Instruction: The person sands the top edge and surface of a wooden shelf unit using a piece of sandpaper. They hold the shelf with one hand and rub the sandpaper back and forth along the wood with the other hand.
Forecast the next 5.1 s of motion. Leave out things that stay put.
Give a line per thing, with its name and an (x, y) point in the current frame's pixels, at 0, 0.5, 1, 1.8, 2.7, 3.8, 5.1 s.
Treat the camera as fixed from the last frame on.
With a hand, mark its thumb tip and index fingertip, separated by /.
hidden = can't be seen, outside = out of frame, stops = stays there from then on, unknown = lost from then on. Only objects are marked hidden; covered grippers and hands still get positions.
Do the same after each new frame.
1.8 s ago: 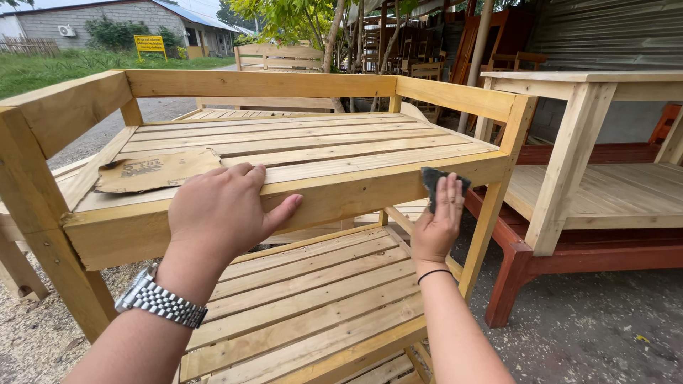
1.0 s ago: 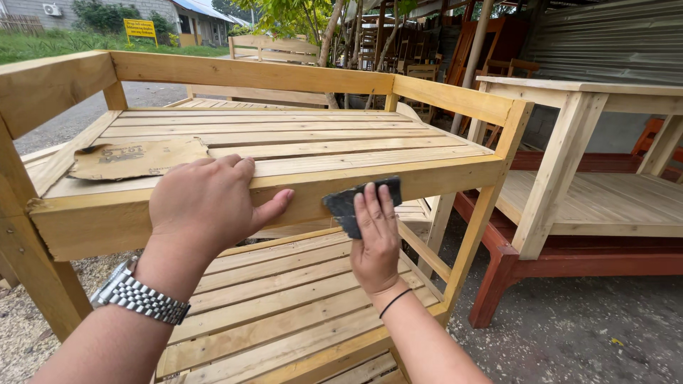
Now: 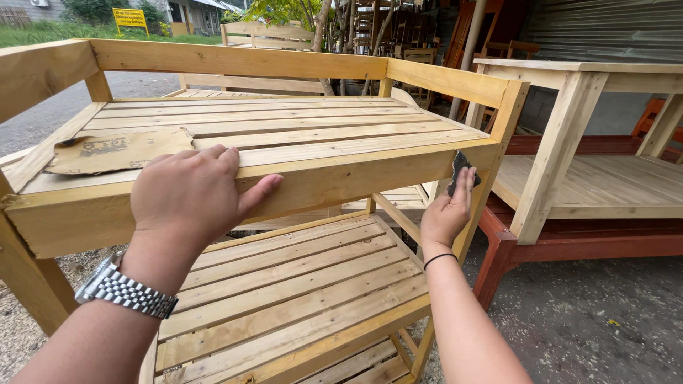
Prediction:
dark folded piece of sandpaper: (462, 173) (482, 165) (489, 148) (475, 145) (471, 152) (452, 152) (340, 173)
left hand: (275, 179)/(221, 182) (261, 176)/(208, 186) (258, 171)/(204, 184) (265, 177)/(216, 185) (270, 176)/(224, 182) (279, 174)/(232, 180) (326, 178)/(329, 156)
right hand: (450, 188)/(463, 160) (474, 171)/(484, 152) (479, 159)/(492, 139) (472, 161)/(472, 135) (469, 165)/(473, 140) (464, 148)/(473, 128) (349, 174)/(348, 150)

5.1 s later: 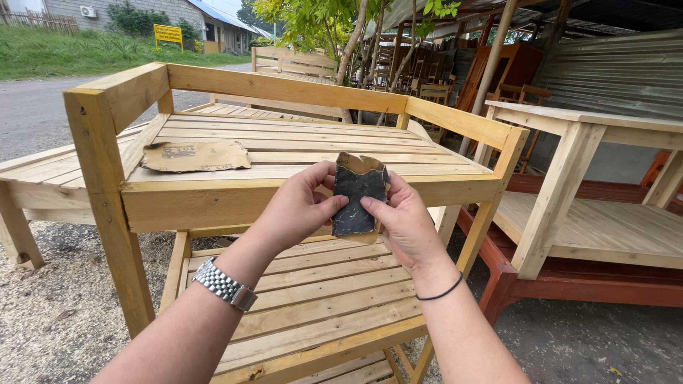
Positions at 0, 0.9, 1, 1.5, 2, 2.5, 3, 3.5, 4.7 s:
dark folded piece of sandpaper: (359, 197) (413, 182) (406, 178) (401, 190) (419, 186) (445, 180) (454, 172) (460, 173) (427, 178)
left hand: (345, 201)/(350, 180) (332, 197)/(324, 163) (313, 218)/(311, 150) (299, 229)/(311, 167) (292, 229)/(297, 176) (291, 223)/(291, 174) (289, 217)/(285, 173) (288, 215)/(282, 172) (298, 202)/(289, 163)
right hand: (367, 199)/(368, 178) (416, 185)/(410, 171) (401, 189)/(402, 166) (401, 198)/(397, 173) (417, 195)/(418, 169) (442, 187)/(446, 163) (452, 179)/(452, 158) (455, 180)/(459, 159) (428, 179)/(425, 174)

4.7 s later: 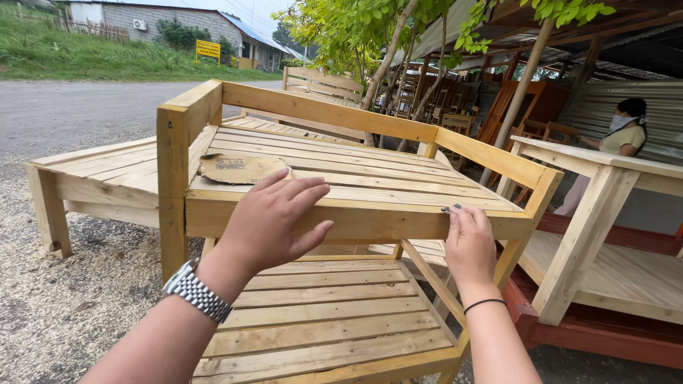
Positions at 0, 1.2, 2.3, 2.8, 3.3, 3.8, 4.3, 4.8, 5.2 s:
dark folded piece of sandpaper: (452, 210) (381, 209) (339, 226) (379, 214) (384, 216) (378, 214) (352, 208) (273, 217) (256, 212)
left hand: (328, 222)/(323, 184) (232, 149)/(200, 143) (228, 146)/(196, 143) (227, 143)/(190, 134) (229, 145)/(203, 125) (230, 131)/(206, 103) (230, 127)/(210, 102) (233, 126)/(207, 103) (234, 124)/(213, 101)
right hand: (454, 211)/(451, 206) (368, 221)/(370, 198) (333, 243)/(334, 218) (357, 229)/(365, 204) (371, 228)/(386, 206) (361, 226)/(372, 202) (332, 225)/(344, 200) (258, 254)/(260, 214) (235, 251)/(243, 205)

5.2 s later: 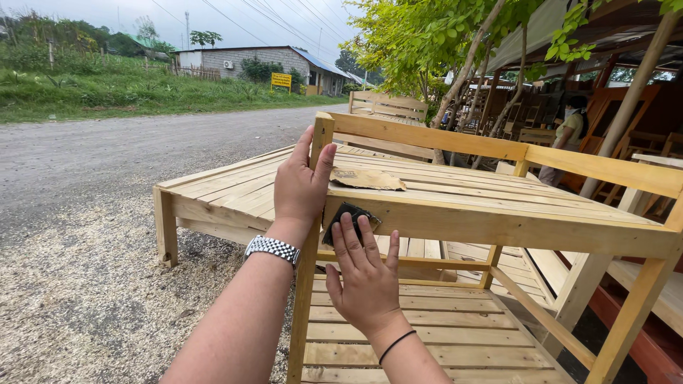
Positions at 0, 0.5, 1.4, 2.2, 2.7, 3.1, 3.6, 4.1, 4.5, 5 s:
dark folded piece of sandpaper: (350, 226) (349, 222) (365, 228) (452, 226) (467, 223) (440, 218) (424, 218) (478, 235) (369, 219) (433, 205)
left hand: (335, 147)/(314, 128) (336, 143)/(316, 125) (335, 153)/(314, 134) (323, 149)/(302, 134) (324, 150)/(305, 135) (329, 150)/(308, 143) stops
right hand: (331, 262)/(338, 220) (336, 257)/(333, 218) (374, 244)/(361, 226) (445, 230)/(449, 223) (463, 221)/(462, 225) (439, 219)/(440, 223) (418, 222)/(423, 223) (472, 237)/(476, 240) (372, 235)/(374, 229) (424, 212)/(429, 209)

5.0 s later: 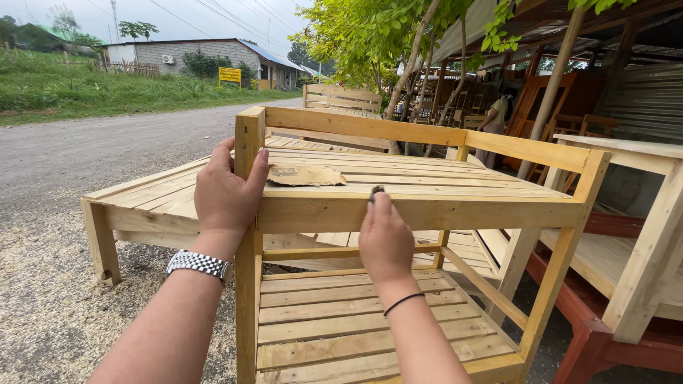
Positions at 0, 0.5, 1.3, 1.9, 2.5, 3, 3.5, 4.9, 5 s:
dark folded piece of sandpaper: (377, 195) (454, 208) (334, 218) (421, 223) (414, 221) (409, 215) (417, 220) (383, 217) (382, 217)
left hand: (267, 152)/(242, 143) (268, 153)/(240, 142) (265, 162)/(242, 151) (260, 170)/(228, 153) (379, 221)/(353, 202) (381, 217)/(354, 208) stops
right hand: (368, 203)/(373, 200) (442, 205)/(446, 206) (329, 233)/(347, 197) (415, 231)/(430, 207) (407, 231)/(417, 205) (406, 224)/(418, 200) (403, 229)/(415, 203) (387, 224)/(391, 192) (390, 221)/(394, 190)

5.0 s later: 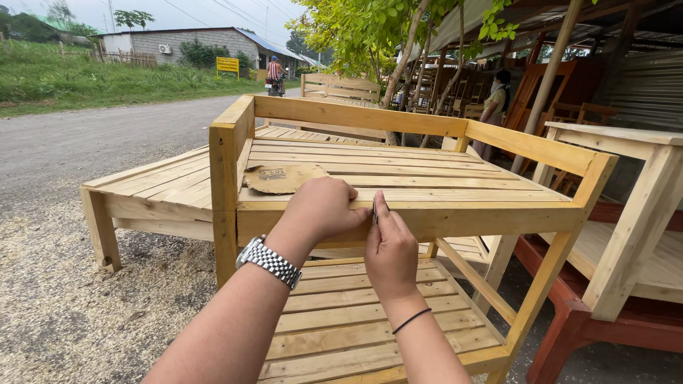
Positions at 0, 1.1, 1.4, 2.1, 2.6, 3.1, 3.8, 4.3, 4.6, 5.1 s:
dark folded piece of sandpaper: (375, 212) (383, 205) (380, 205) (370, 207) (369, 209) (414, 210) (394, 212) (395, 207) (414, 207) (406, 221)
left hand: (368, 213)/(349, 205) (368, 213)/(349, 204) (370, 212)/(350, 204) (363, 210)/(348, 208) (365, 207)/(348, 207) (367, 211)/(348, 203) (368, 214)/(349, 202) (368, 213)/(346, 209) (363, 200)/(347, 207) (347, 204)/(340, 180)
right hand: (382, 217)/(387, 186) (386, 213)/(390, 186) (383, 213)/(386, 184) (376, 212)/(379, 184) (381, 213)/(383, 184) (399, 221)/(408, 195) (388, 224)/(390, 195) (391, 216)/(392, 194) (403, 215)/(406, 191) (400, 225)/(412, 202)

